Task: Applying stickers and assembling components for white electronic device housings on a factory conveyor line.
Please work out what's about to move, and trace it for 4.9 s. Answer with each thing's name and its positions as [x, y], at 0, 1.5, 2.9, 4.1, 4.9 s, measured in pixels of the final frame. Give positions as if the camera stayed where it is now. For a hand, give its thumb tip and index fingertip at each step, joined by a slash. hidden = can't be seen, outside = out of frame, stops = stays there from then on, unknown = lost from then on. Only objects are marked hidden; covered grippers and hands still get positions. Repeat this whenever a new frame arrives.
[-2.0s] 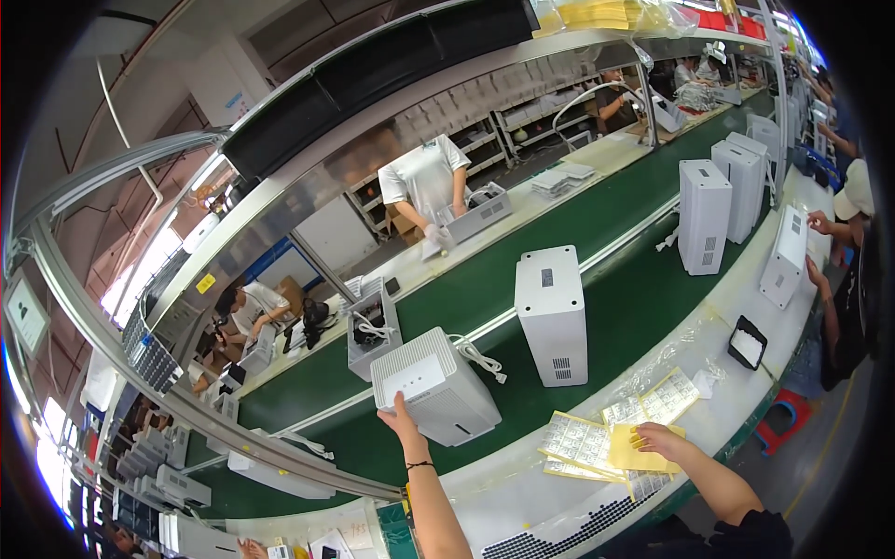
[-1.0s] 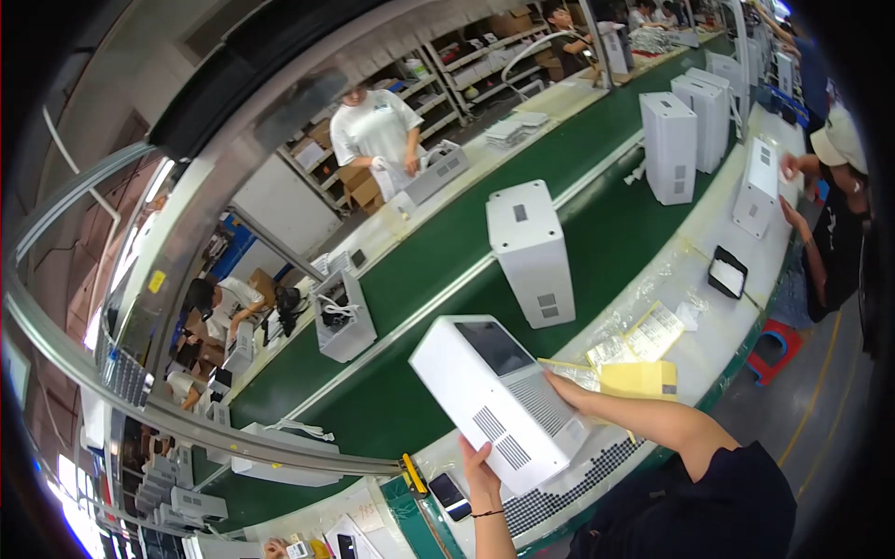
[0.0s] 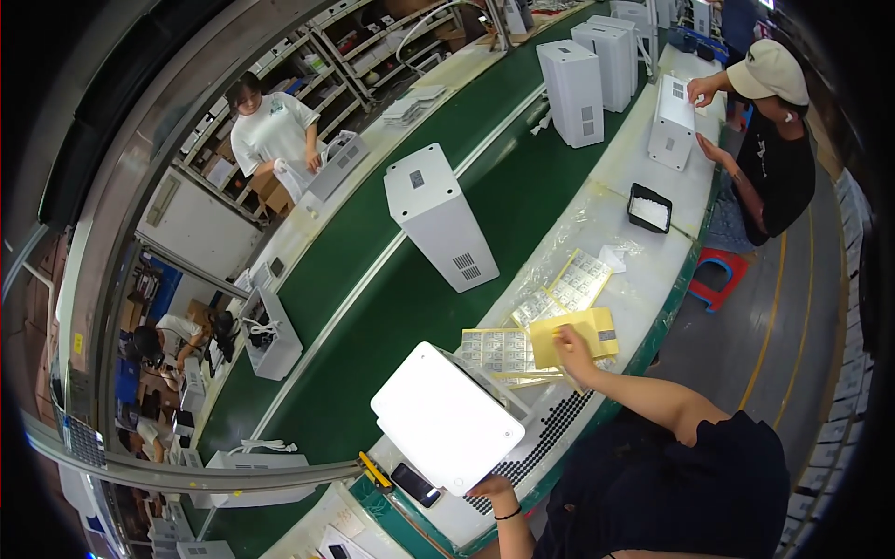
nearly empty yellow backing sheet: [572, 337] [546, 482] [501, 473] [513, 453] [504, 455]
silver label sticker: [606, 335] [553, 423] hidden [448, 419] [448, 417]
left hand: [462, 493]/[443, 455] [512, 503]/[474, 438] [514, 470]/[506, 448] [517, 463]/[520, 445] [507, 463]/[513, 445]
right hand: [556, 341]/[557, 335] [562, 422]/[547, 413] [502, 440]/[492, 428] [417, 425]/[400, 401] [416, 424]/[402, 404]

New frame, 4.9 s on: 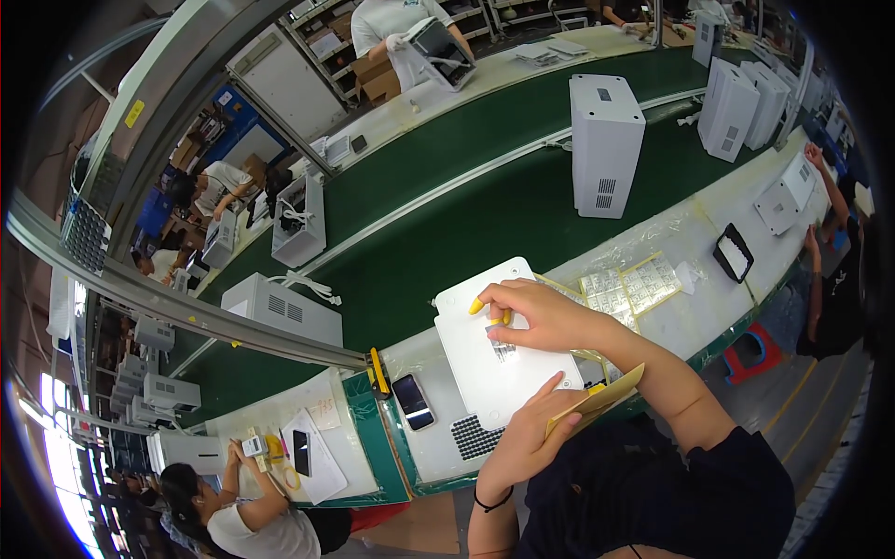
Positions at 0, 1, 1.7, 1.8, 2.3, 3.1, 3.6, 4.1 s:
nearly empty yellow backing sheet: [598, 400] [520, 402] [720, 334] [736, 385] [685, 402] hidden hidden hidden
left hand: [576, 413]/[585, 398] [467, 410]/[475, 382] [520, 409]/[509, 381] [528, 407]/[522, 381] [542, 417]/[545, 398] [523, 433]/[522, 421] [522, 433]/[524, 420] [510, 426]/[509, 416]
right hand: [494, 338]/[486, 311] [544, 321]/[530, 312] [734, 359]/[731, 355] [728, 392]/[728, 390] [688, 403]/[686, 407] [596, 390]/[591, 383] [591, 387]/[586, 384] [584, 384]/[584, 381]

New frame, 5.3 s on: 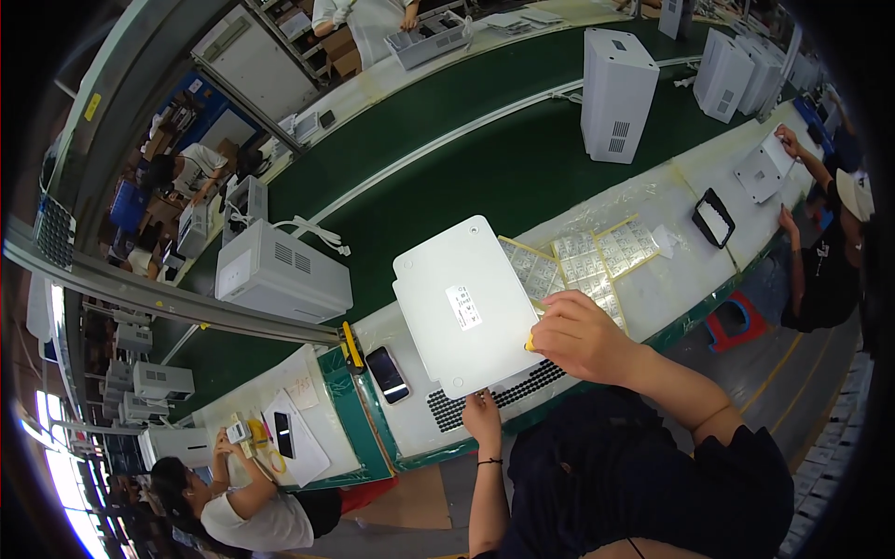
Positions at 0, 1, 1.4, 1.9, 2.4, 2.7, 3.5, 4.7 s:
left hand: [486, 394]/[480, 396] [441, 395]/[434, 395] [448, 393]/[443, 391] [444, 420]/[437, 410] [437, 426]/[413, 423] [440, 420]/[419, 416] [393, 284]/[378, 271] [401, 312]/[384, 290]
right hand: [540, 352]/[541, 346] [529, 350]/[544, 295] [528, 352]/[540, 301] [519, 277]/[523, 258] [476, 235]/[480, 225] [475, 244]/[478, 236] [525, 306]/[523, 275] [492, 306]/[498, 258]

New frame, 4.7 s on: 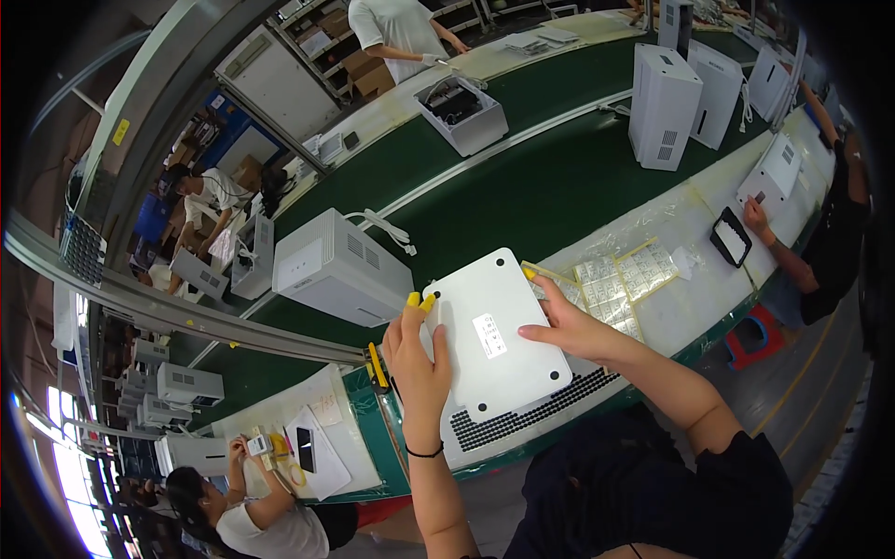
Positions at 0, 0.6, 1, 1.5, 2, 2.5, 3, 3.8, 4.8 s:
white device housing: [495, 334] [473, 212] [530, 157] [554, 154] [571, 146] stops
white device housing: [341, 271] [341, 271] [341, 271] [341, 271] [355, 235] [375, 252] [471, 310] [499, 351] [517, 337]
silver label sticker: [489, 335] [458, 165] [527, 117] [555, 106] [572, 96] stops
black rubber foot pad: [482, 407] [426, 213] [478, 133] hidden hidden hidden hidden hidden hidden
black rubber foot pad: [499, 261] [483, 124] hidden hidden hidden hidden hidden hidden hidden
black rubber foot pad: [436, 295] [429, 141] hidden hidden hidden hidden hidden hidden hidden
left hand: [435, 332]/[418, 311] [433, 424]/[407, 416] [459, 414]/[443, 404] [335, 284]/[322, 297] [311, 261]/[296, 278] [359, 310]/[332, 302] [437, 339]/[437, 326] [531, 423]/[505, 401] [529, 423]/[481, 431]
right hand: [523, 327]/[527, 280] [480, 163]/[492, 140] [544, 131]/[575, 118] [573, 120]/[601, 118] [578, 250]/[580, 235] [481, 243]/[484, 267] [519, 292]/[518, 303] [539, 295]/[542, 283] [613, 331]/[626, 293]

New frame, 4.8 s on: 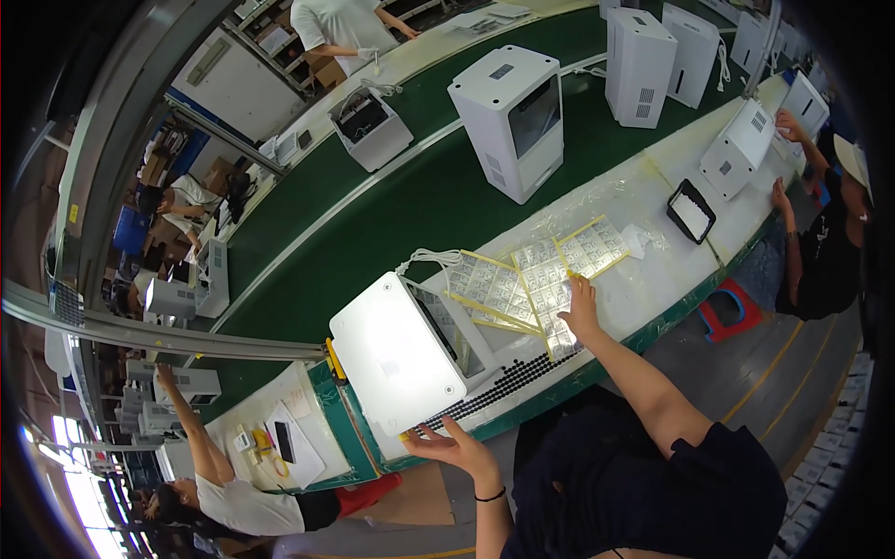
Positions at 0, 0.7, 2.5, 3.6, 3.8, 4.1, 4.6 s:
yellow sheet of silver labels: [550, 298] [530, 333] [500, 381] [522, 386] [529, 381] [531, 383] [551, 382]
left hand: [445, 420]/[401, 427] [495, 422]/[492, 418] [482, 407]/[457, 383] [532, 416]/[484, 361] [529, 407]/[505, 363] [519, 400]/[522, 377] [538, 399]/[544, 382]
right hand: [561, 315]/[571, 277] [549, 336]/[541, 324] unknown

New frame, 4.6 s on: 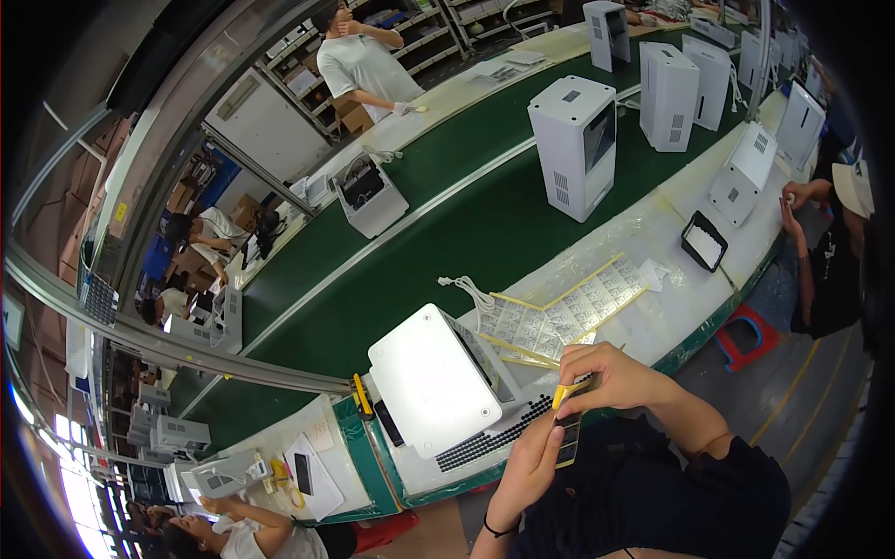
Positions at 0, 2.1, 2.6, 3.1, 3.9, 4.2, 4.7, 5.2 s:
yellow sheet of silver labels: [571, 414] [522, 433] [507, 424] [518, 427] [533, 415] [531, 417] [539, 410] [541, 405]
silver label sticker: hidden hidden hidden [524, 384] [547, 385] [468, 338] [464, 362] [463, 365]
left hand: [558, 430]/[565, 415] [490, 430]/[500, 425] [478, 416]/[479, 400] [486, 414]/[486, 398] [486, 400]/[490, 387] [502, 407]/[505, 394] [515, 405]/[515, 390] [518, 403]/[518, 389]

